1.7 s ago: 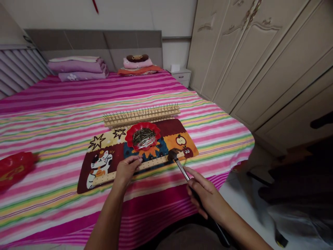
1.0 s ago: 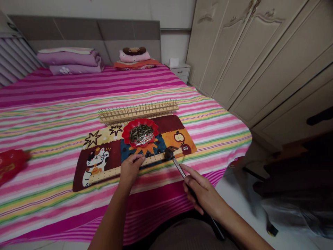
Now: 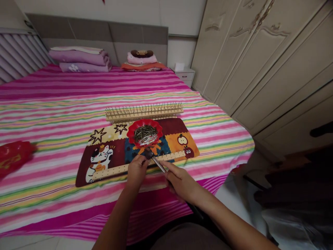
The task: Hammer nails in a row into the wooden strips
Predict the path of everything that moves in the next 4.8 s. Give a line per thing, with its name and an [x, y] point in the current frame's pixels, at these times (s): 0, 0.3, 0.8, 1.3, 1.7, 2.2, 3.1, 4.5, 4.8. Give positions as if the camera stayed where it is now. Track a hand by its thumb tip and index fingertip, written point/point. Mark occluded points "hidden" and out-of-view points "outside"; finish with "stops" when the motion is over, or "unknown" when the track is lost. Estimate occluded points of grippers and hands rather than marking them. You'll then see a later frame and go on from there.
claw hammer with steel shaft and black grip: [166, 173] [179, 174] [196, 176] [197, 175] [194, 179] [192, 183] [185, 181] [197, 176] [197, 175]
small metal nail: hidden hidden hidden [145, 133] [141, 144] [140, 159] [144, 160] hidden hidden
left hand: [148, 160]/[149, 163] [149, 160]/[150, 160] [145, 137]/[147, 137] [145, 133]/[145, 136] [141, 145]/[139, 142] [143, 159]/[140, 157] [145, 159]/[144, 160] [143, 142]/[144, 143] [142, 140]/[142, 141]
right hand: [166, 173]/[157, 161] [177, 173]/[171, 161] [195, 174]/[191, 163] [195, 174]/[192, 163] [193, 178]/[188, 165] [191, 181]/[186, 167] [183, 179]/[176, 165] [196, 173]/[191, 162] [196, 173]/[191, 162]

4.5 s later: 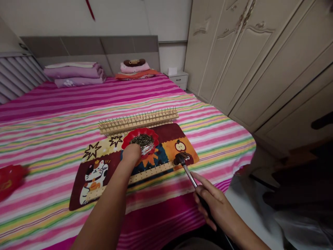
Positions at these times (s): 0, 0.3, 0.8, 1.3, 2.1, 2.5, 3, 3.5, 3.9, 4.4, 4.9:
claw hammer with steel shaft and black grip: [197, 187] [197, 187] [192, 194] [191, 195] [154, 189] [166, 193] [195, 192] [195, 192] [192, 196] [187, 200] [186, 200]
small metal nail: hidden hidden [128, 174] [133, 175] [135, 175] [136, 176] hidden hidden hidden hidden hidden
small metal nail: hidden hidden hidden hidden hidden hidden hidden hidden [131, 161] [124, 179] [129, 178]
left hand: [139, 153]/[141, 154] [138, 151]/[138, 153] [131, 173]/[128, 173] [135, 174]/[133, 174] [135, 176]/[136, 177] [135, 177]/[135, 176] [139, 153]/[141, 152] [138, 152]/[140, 154] [129, 165]/[129, 161] [124, 181]/[125, 177] [130, 177]/[130, 176]
right hand: [195, 186]/[190, 172] [195, 186]/[190, 172] [190, 193]/[184, 175] [188, 194]/[183, 176] [154, 189]/[145, 175] [164, 192]/[156, 177] [192, 192]/[188, 177] [193, 191]/[189, 176] [190, 196]/[185, 179] [184, 201]/[180, 182] [183, 200]/[178, 183]

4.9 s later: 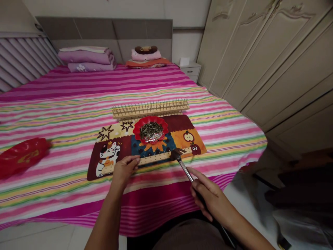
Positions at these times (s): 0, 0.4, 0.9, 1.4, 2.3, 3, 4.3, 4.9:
claw hammer with steel shaft and black grip: [193, 182] [171, 175] [157, 170] [203, 173] [201, 177] [195, 180] [151, 172] [204, 174]
small metal nail: hidden hidden hidden hidden [138, 141] [133, 159] [136, 160] hidden
left hand: [142, 158]/[140, 157] [141, 158]/[140, 160] [141, 158]/[140, 162] [147, 140]/[148, 140] [137, 144]/[138, 142] [135, 158]/[133, 157] [134, 160]/[135, 163] [150, 136]/[152, 136]
right hand: [191, 181]/[186, 167] [171, 175]/[163, 161] [158, 171]/[148, 159] [201, 171]/[197, 159] [199, 175]/[194, 163] [193, 179]/[188, 165] [150, 172]/[140, 160] [202, 171]/[198, 160]

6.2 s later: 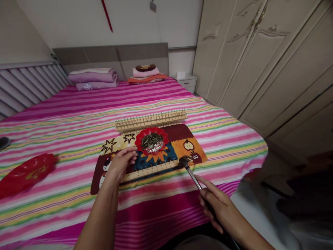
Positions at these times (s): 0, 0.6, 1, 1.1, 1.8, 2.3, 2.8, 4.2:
claw hammer with steel shaft and black grip: [201, 190] [190, 194] [189, 192] [189, 192] [183, 192] [153, 184] [159, 187] [199, 212]
small metal nail: [137, 151] [128, 173] [130, 171] [131, 171] [132, 173] [133, 174] hidden hidden
left hand: [137, 153]/[136, 150] [129, 173]/[128, 171] [130, 170]/[130, 169] [130, 170]/[130, 169] [132, 172]/[132, 171] [132, 173]/[134, 173] [131, 175]/[131, 172] [147, 149]/[149, 148]
right hand: [199, 189]/[195, 175] [187, 193]/[183, 177] [187, 192]/[182, 177] [186, 192]/[182, 177] [179, 190]/[175, 177] [152, 182]/[143, 172] [158, 189]/[146, 177] [199, 212]/[186, 199]

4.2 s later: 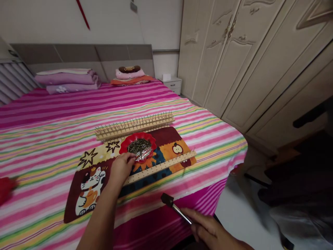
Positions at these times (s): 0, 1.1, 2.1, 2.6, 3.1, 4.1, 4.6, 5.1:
claw hammer with steel shaft and black grip: [191, 223] [192, 221] [179, 210] [156, 188] [187, 211] [188, 214] [186, 220] [186, 218]
small metal nail: [135, 158] [131, 169] [138, 173] [138, 175] hidden hidden hidden hidden
small metal nail: hidden hidden hidden hidden hidden [130, 160] [126, 178] [132, 176]
left hand: [133, 158]/[135, 157] [133, 168]/[130, 168] [138, 174]/[138, 174] [137, 175]/[138, 177] [135, 161]/[137, 160] [132, 160]/[129, 158] [127, 178]/[126, 176] [132, 174]/[130, 175]
right hand: [191, 224]/[178, 209] [191, 222]/[178, 206] [177, 211]/[165, 195] [156, 188]/[144, 177] [184, 212]/[173, 196] [184, 217]/[174, 200] [183, 221]/[173, 204] [182, 220]/[173, 203]

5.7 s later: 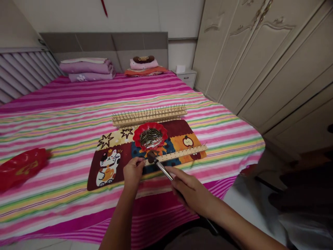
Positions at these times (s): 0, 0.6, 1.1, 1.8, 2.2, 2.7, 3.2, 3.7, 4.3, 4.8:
claw hammer with steel shaft and black grip: [174, 181] [170, 184] [197, 197] [196, 198] [192, 202] [193, 201] [171, 181] [160, 177] [194, 198] [196, 197]
small metal nail: hidden hidden hidden [141, 147] [134, 159] [139, 161] [140, 162] [140, 162] hidden hidden
left hand: [144, 161]/[144, 162] [142, 162]/[144, 162] [149, 144]/[149, 145] [141, 148]/[139, 146] [136, 158]/[133, 158] [141, 160]/[138, 160] [139, 162]/[140, 163] [139, 163]/[140, 165] [147, 145]/[148, 147] [149, 143]/[148, 145]
right hand: [172, 181]/[162, 169] [169, 185]/[157, 173] [194, 197]/[185, 184] [193, 198]/[184, 184] [189, 203]/[181, 188] [189, 200]/[180, 186] [170, 181]/[159, 171] [160, 178]/[148, 167] [190, 197]/[180, 186] [193, 197]/[183, 185]

